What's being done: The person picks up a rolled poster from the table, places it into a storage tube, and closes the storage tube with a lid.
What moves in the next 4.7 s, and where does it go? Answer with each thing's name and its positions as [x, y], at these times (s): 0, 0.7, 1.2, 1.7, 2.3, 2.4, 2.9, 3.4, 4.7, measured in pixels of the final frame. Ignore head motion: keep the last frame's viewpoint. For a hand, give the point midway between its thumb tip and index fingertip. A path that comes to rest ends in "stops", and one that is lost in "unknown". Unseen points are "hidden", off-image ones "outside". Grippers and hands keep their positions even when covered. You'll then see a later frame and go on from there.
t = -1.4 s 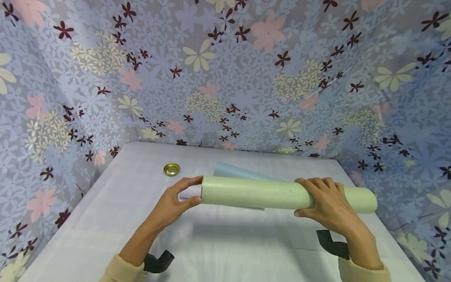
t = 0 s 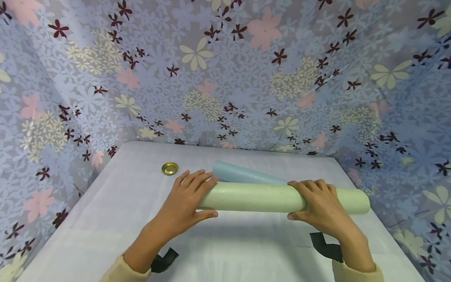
light green storage tube: [282, 198] [267, 228] [260, 242] [257, 246] stops
left hand: [223, 196] [213, 224] [208, 234] [204, 239] [203, 240] [203, 240] [205, 235] [206, 211] [214, 183]
right hand: [293, 200] [280, 229] [273, 242] [269, 247] [268, 247] [269, 245] [276, 235] [288, 208] [290, 180]

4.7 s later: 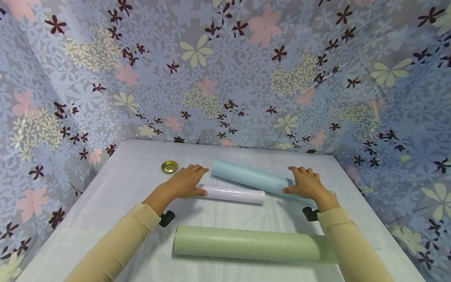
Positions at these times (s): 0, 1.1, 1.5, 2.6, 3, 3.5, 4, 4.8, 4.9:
light blue storage tube: [272, 184] [273, 183] [274, 183] [274, 183] [278, 184] [286, 182] [286, 177] [294, 175] [296, 174]
white rolled poster: [221, 193] [223, 193] [222, 193] [222, 193] [223, 190] [219, 186] [215, 182] [205, 176] [204, 175]
left hand: [214, 180] [213, 190] [215, 192] [214, 192] [213, 189] [209, 186] [204, 182] [190, 176] [188, 176]
right hand: [290, 178] [285, 185] [286, 187] [286, 187] [290, 187] [298, 183] [299, 180] [306, 178] [308, 178]

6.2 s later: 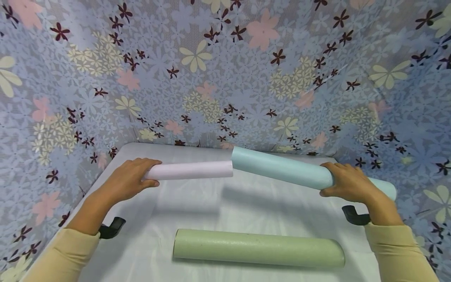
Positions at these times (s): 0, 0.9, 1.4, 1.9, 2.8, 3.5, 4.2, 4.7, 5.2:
light blue storage tube: [312, 176] [313, 179] [314, 185] [310, 186] [302, 183] [293, 187] [285, 186] [280, 184] [280, 184]
white rolled poster: [183, 171] [177, 170] [178, 177] [185, 179] [197, 177] [203, 182] [199, 182] stops
left hand: [167, 174] [161, 175] [162, 182] [168, 182] [179, 179] [190, 183] [201, 184] [204, 183] [206, 183]
right hand: [322, 179] [325, 183] [326, 189] [322, 189] [315, 186] [308, 188] [302, 188] [298, 187] [298, 186]

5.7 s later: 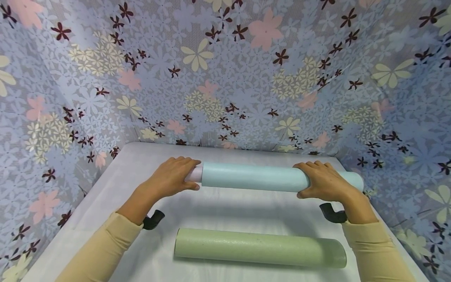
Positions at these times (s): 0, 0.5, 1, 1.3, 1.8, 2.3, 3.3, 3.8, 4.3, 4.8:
light blue storage tube: [283, 179] [288, 178] [292, 178] [294, 179] [294, 180] [292, 180] [287, 180] stops
left hand: [206, 175] [194, 170] [183, 169] [180, 168] [179, 169] [181, 170] [204, 173] [212, 175] [211, 174] [194, 165]
right hand: [300, 180] [304, 180] [308, 180] [309, 181] [309, 182] [307, 182] [303, 182] stops

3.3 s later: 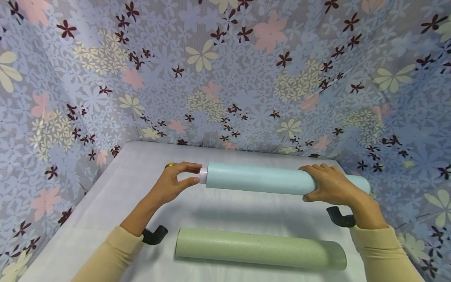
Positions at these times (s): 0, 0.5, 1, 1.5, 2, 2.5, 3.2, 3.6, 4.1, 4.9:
left hand: [207, 173] [215, 174] [213, 174] [197, 164] [186, 161] [183, 163] [182, 167] [183, 167] [184, 167] [178, 169]

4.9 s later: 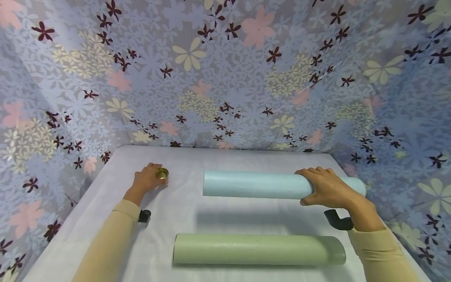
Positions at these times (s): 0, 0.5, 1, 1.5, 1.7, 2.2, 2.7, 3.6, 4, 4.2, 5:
round gold lid: [161, 173] [162, 171] [166, 172] [171, 175] [173, 176] [179, 178] [189, 178] [197, 178] [198, 178] stops
left hand: [171, 172] [172, 169] [179, 169] [183, 171] [186, 172] [191, 175] [199, 175] [207, 175] stops

